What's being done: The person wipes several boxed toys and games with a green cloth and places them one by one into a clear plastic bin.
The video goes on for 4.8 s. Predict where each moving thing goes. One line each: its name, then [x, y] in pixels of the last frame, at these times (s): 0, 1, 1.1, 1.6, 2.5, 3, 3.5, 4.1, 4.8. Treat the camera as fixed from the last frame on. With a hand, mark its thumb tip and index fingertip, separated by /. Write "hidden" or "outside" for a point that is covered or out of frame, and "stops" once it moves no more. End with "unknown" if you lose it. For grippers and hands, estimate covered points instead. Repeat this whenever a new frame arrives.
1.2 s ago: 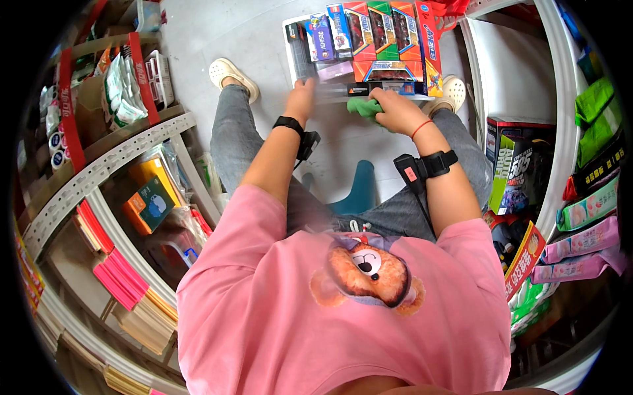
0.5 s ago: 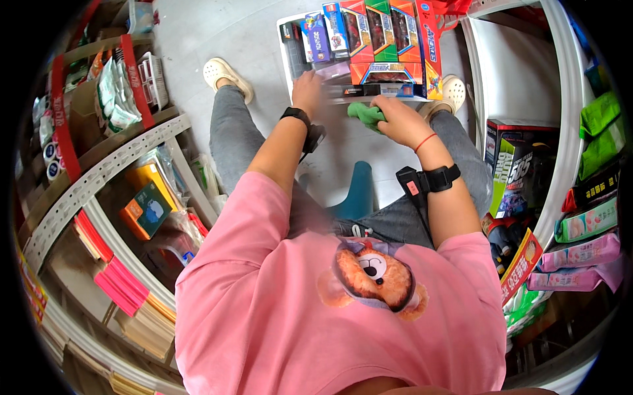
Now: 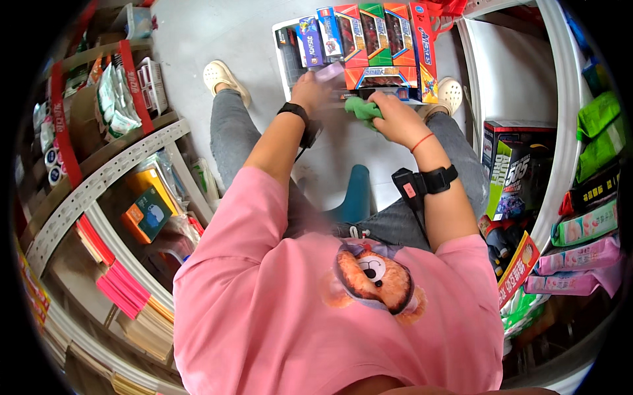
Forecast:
green cloth: [362, 109] [381, 69] [386, 62] [374, 80] [374, 118] [366, 106] [366, 106] [319, 126] [300, 90]
white and lilac toy box: [329, 72] [350, 83] [355, 84] [320, 90] [326, 102] [322, 82] [323, 78] [331, 78] [331, 78]
left hand: [328, 90]/[324, 89] [325, 117]/[330, 116] [334, 122]/[335, 111] [297, 87]/[304, 89] [306, 100]/[317, 97] [304, 78]/[310, 80] [307, 76]/[309, 81] [303, 121]/[308, 97] [288, 82]/[282, 76]
right hand: [377, 119]/[373, 103] [374, 73]/[366, 60] [373, 79]/[375, 60] [380, 65]/[380, 56] [351, 89]/[355, 88] [363, 99]/[375, 93] [366, 105]/[375, 97] [350, 123]/[345, 110] [418, 114]/[418, 119]

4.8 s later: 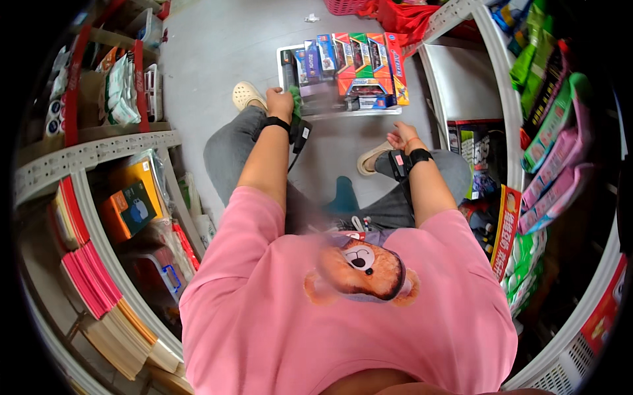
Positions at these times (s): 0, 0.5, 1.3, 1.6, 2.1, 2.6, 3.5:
green cloth: [295, 102] [284, 116] [288, 145] [289, 147] [305, 124] [323, 109] [362, 113]
white and lilac toy box: [315, 91] [315, 91] [315, 91] [328, 112] [358, 106] [391, 87] [418, 80]
clear plastic bin of boxed toys: [341, 78] [341, 78] [349, 85] [350, 93] [387, 85] [413, 74] [425, 71]
left hand: [286, 93]/[280, 90] [273, 102]/[269, 102] [288, 127]/[283, 126] [288, 130]/[283, 127] [305, 106]/[300, 103] [332, 88]/[321, 85] [365, 95]/[350, 88]
right hand: [392, 120]/[391, 127] [389, 122]/[387, 128] [375, 138]/[380, 135] [381, 145]/[383, 145] [423, 123]/[419, 126] [443, 114]/[437, 119] [411, 125]/[405, 125]

